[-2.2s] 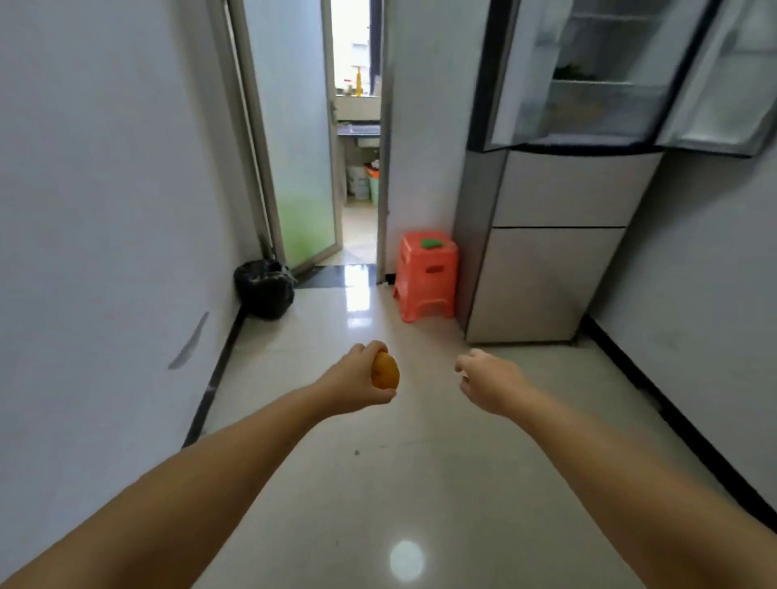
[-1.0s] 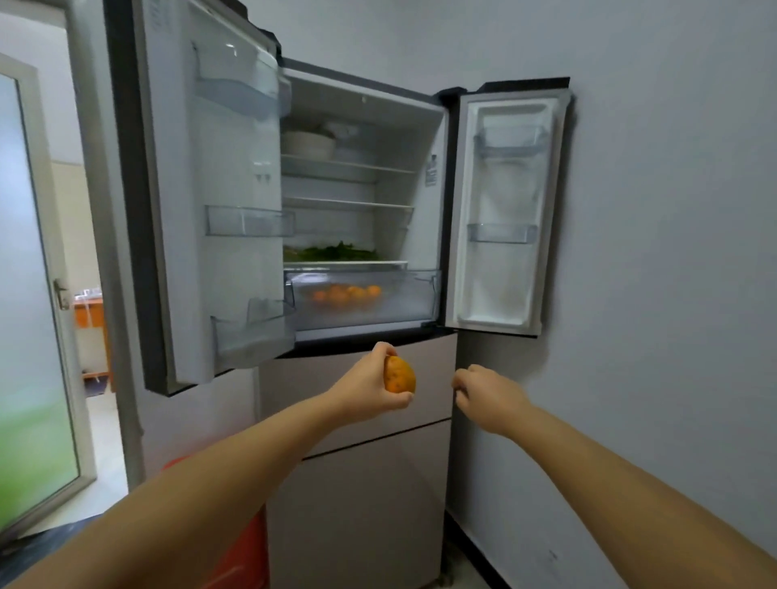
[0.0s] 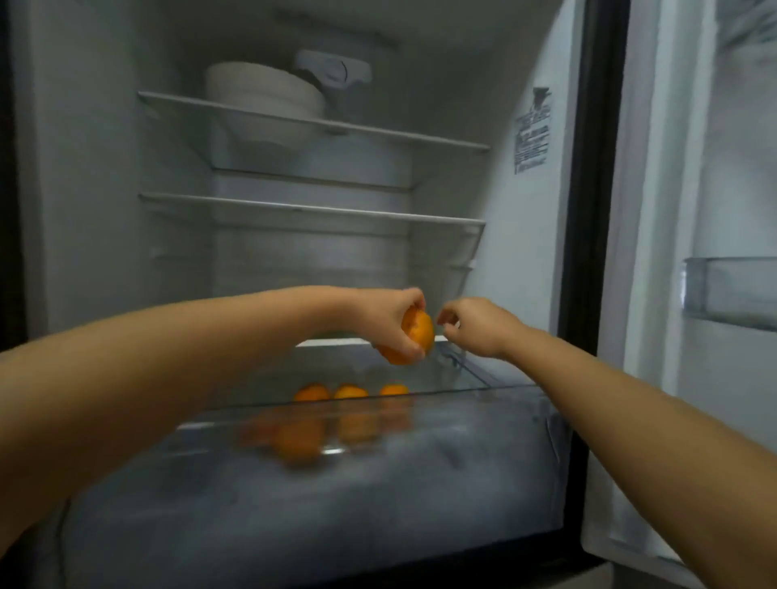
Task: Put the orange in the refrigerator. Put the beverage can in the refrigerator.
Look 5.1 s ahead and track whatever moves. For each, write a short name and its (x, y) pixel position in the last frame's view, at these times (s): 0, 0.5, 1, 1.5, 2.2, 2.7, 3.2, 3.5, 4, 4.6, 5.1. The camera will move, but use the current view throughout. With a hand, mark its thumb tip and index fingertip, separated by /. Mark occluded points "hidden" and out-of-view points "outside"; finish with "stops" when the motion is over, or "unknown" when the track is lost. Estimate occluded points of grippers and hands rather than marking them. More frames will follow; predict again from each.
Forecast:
orange: (410, 334) (410, 434) (410, 442) (374, 381) (374, 381) (374, 381) (374, 381) (374, 381) (374, 381) hidden hidden
clear plastic fridge drawer: (328, 480) (328, 480) (328, 480) (328, 480) (377, 474) (339, 414) (337, 398) (340, 399) (361, 418) (361, 418) hidden
left hand: (419, 353)/(422, 310) (406, 436)/(418, 410) (413, 441)/(421, 412) (385, 356)/(374, 349) (341, 374)/(321, 375) (320, 336)/(314, 330) (314, 336)/(310, 352) (316, 343)/(308, 332) outside unknown
right hand: (445, 324)/(438, 321) (396, 340)/(374, 332) (394, 337)/(376, 330) (385, 318)/(369, 312) (427, 355)/(414, 361) (392, 335)/(380, 326) (386, 332)/(373, 328) (389, 344)/(383, 320) (390, 528)/(368, 501) unknown

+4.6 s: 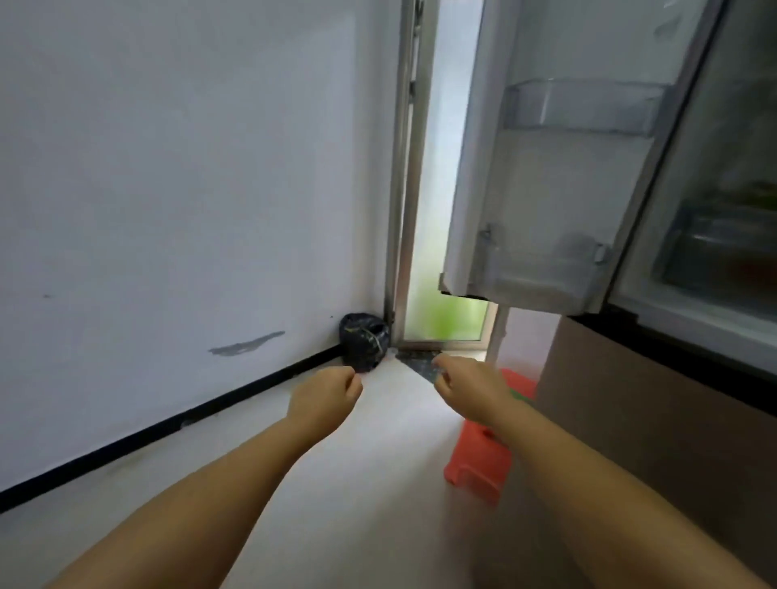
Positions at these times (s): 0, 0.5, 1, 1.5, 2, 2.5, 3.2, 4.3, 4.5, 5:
left hand: (355, 373)/(344, 395) (19, 421)/(1, 449) outside outside outside outside outside outside outside outside
right hand: (438, 371)/(434, 360) (134, 398)/(139, 395) outside outside outside outside outside outside outside outside

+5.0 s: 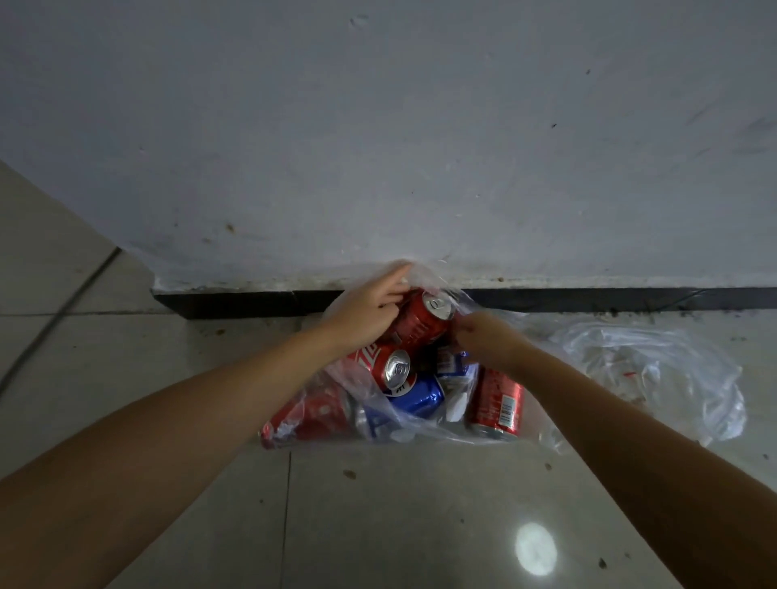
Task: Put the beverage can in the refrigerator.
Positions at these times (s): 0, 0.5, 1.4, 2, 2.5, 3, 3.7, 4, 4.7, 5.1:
red Coca-Cola can: (382, 364) (382, 370) (572, 445) hidden hidden hidden hidden hidden hidden hidden
red Coca-Cola can: (421, 319) (416, 320) outside hidden hidden hidden hidden hidden hidden hidden
clear plastic bag of cans: (401, 361) (401, 380) stops
left hand: (392, 306)/(409, 267) (379, 378)/(413, 347) (712, 577)/(550, 338) unknown
right hand: (455, 336)/(449, 334) (395, 328)/(431, 295) (771, 565)/outside unknown

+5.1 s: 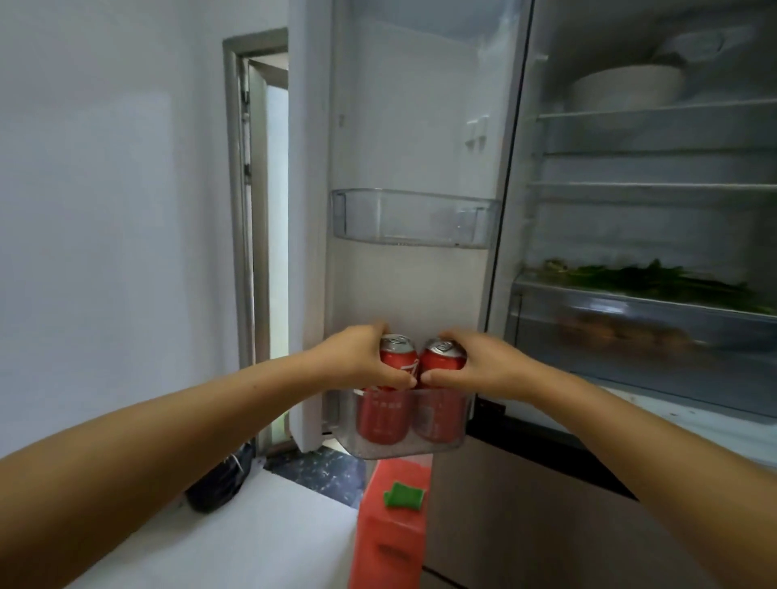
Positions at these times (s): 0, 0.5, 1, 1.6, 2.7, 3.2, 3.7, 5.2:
left hand: (415, 385)/(396, 350) (419, 385)/(389, 308) (263, 536)/(246, 549) unknown
right hand: (420, 375)/(428, 350) (440, 367)/(448, 319) (305, 526)/(306, 515) unknown

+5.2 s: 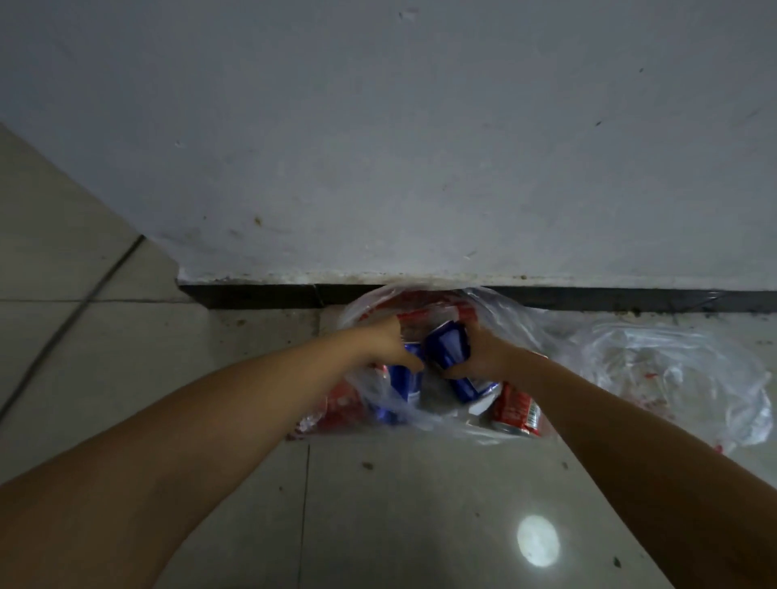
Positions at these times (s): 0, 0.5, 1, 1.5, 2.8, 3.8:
blue Pepsi can: (399, 383) (399, 389) (424, 394) hidden hidden hidden
blue Pepsi can: (459, 361) (452, 371) (504, 387) hidden hidden hidden
left hand: (422, 371)/(419, 342) (421, 379)/(421, 343) (459, 410)/(417, 335) unknown
right hand: (445, 376)/(462, 315) (425, 375)/(442, 333) (479, 401)/(515, 338) unknown

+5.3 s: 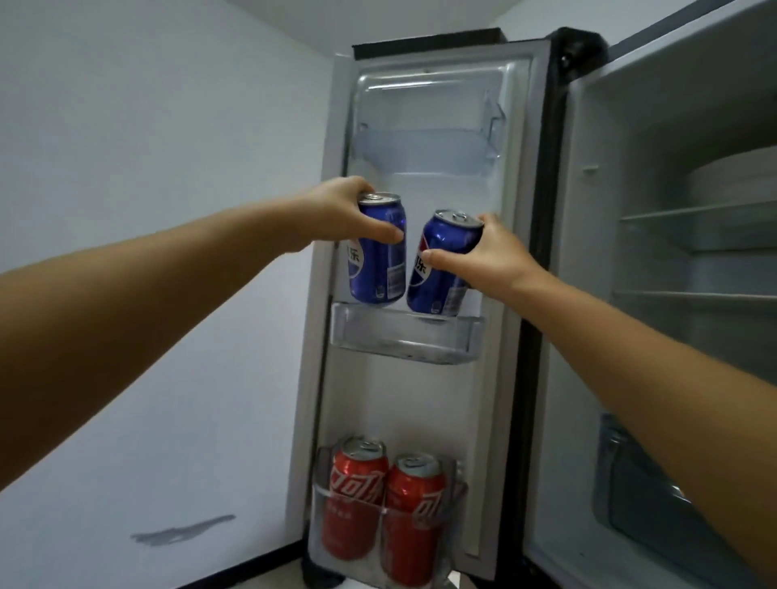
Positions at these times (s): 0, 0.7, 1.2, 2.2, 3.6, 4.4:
blue Pepsi can: (378, 249) (384, 291) (386, 288) (354, 301) hidden hidden
blue Pepsi can: (442, 264) (439, 299) (448, 300) (441, 313) hidden hidden
left hand: (402, 236)/(386, 209) (408, 285)/(381, 249) (413, 286)/(371, 227) (367, 383)/(358, 355) unknown
right hand: (417, 257)/(450, 236) (415, 279)/(454, 266) (426, 276)/(464, 256) (411, 395)/(411, 360) outside outside

